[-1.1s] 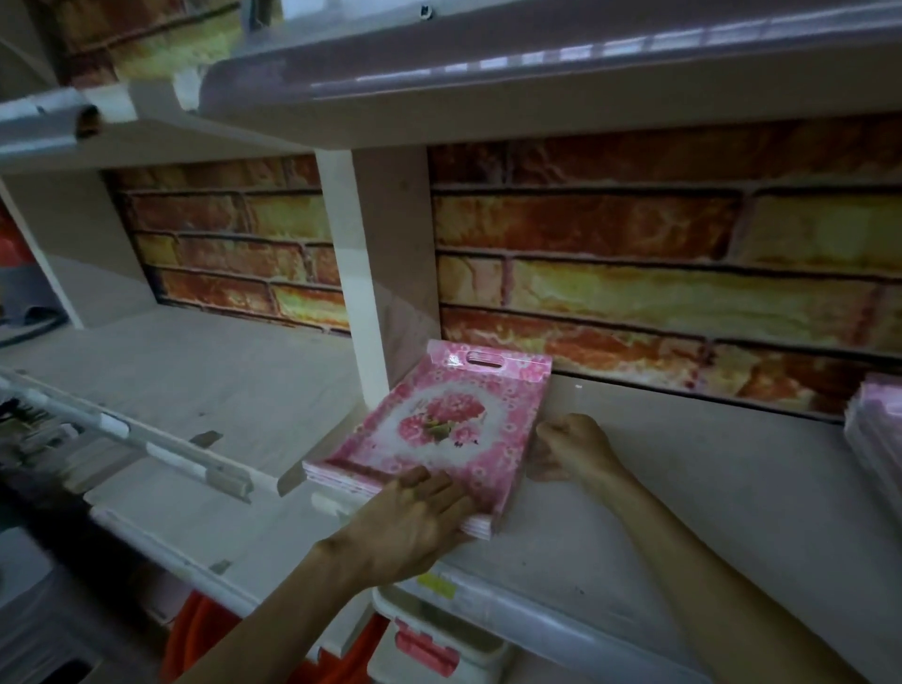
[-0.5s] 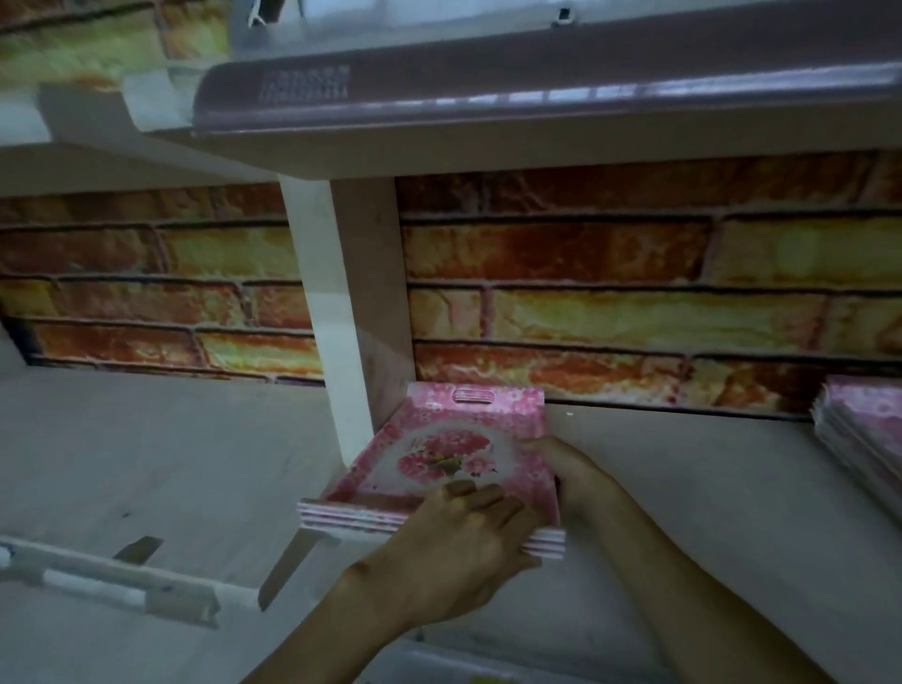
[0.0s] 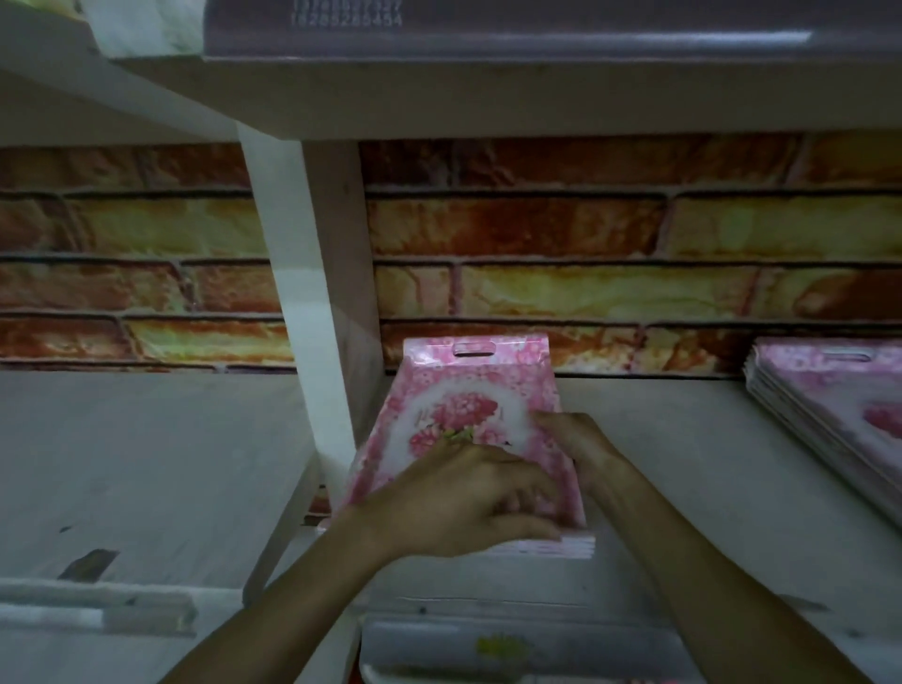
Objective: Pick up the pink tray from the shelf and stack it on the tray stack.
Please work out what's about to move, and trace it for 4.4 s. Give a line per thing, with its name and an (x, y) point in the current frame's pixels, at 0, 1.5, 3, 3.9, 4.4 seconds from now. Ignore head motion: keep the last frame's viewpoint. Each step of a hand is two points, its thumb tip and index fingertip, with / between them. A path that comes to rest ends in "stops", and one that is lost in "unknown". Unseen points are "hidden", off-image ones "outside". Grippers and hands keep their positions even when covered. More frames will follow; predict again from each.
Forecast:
small pink floral trays: (458, 430) outside outside outside outside
left hand: (559, 527)/(558, 495) outside (884, 407)/(870, 432) outside outside
right hand: (527, 417)/(524, 424) outside outside outside outside

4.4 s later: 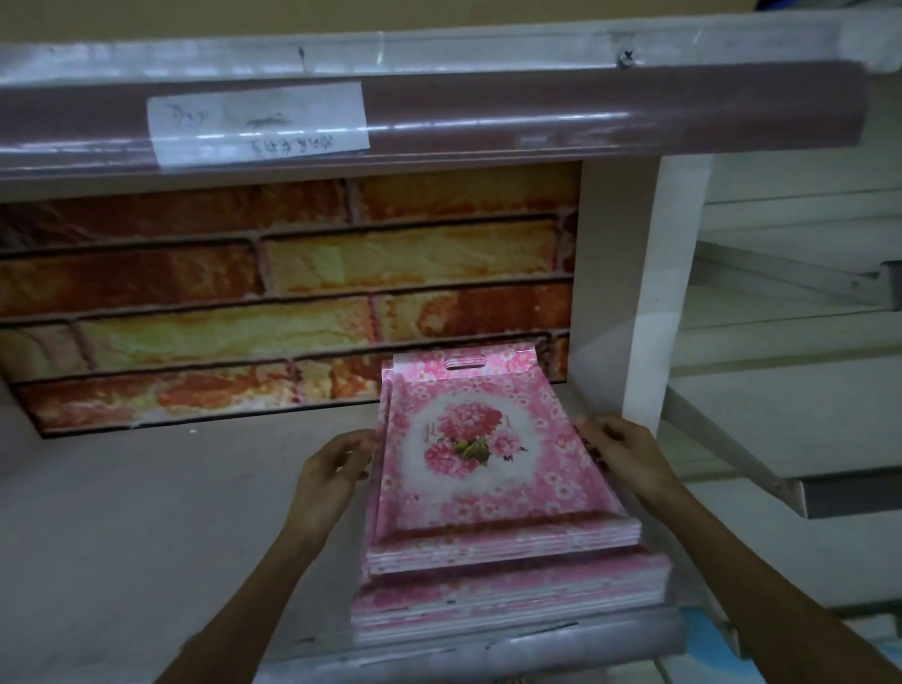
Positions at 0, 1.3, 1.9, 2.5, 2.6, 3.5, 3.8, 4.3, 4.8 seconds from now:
small pink floral trays: (475, 448) (472, 432) (438, 440) (23, 665) outside hidden outside outside outside
large pink floral tray stack: (507, 590) (505, 564) (496, 651) outside outside hidden outside outside outside
left hand: (368, 443)/(380, 438) (407, 406)/(417, 413) (336, 433)/(347, 431) outside outside unknown
right hand: (575, 422)/(574, 442) (568, 388)/(546, 407) (529, 385)/(514, 406) (221, 513)/(225, 536) (91, 567)/(103, 593) outside outside outside outside

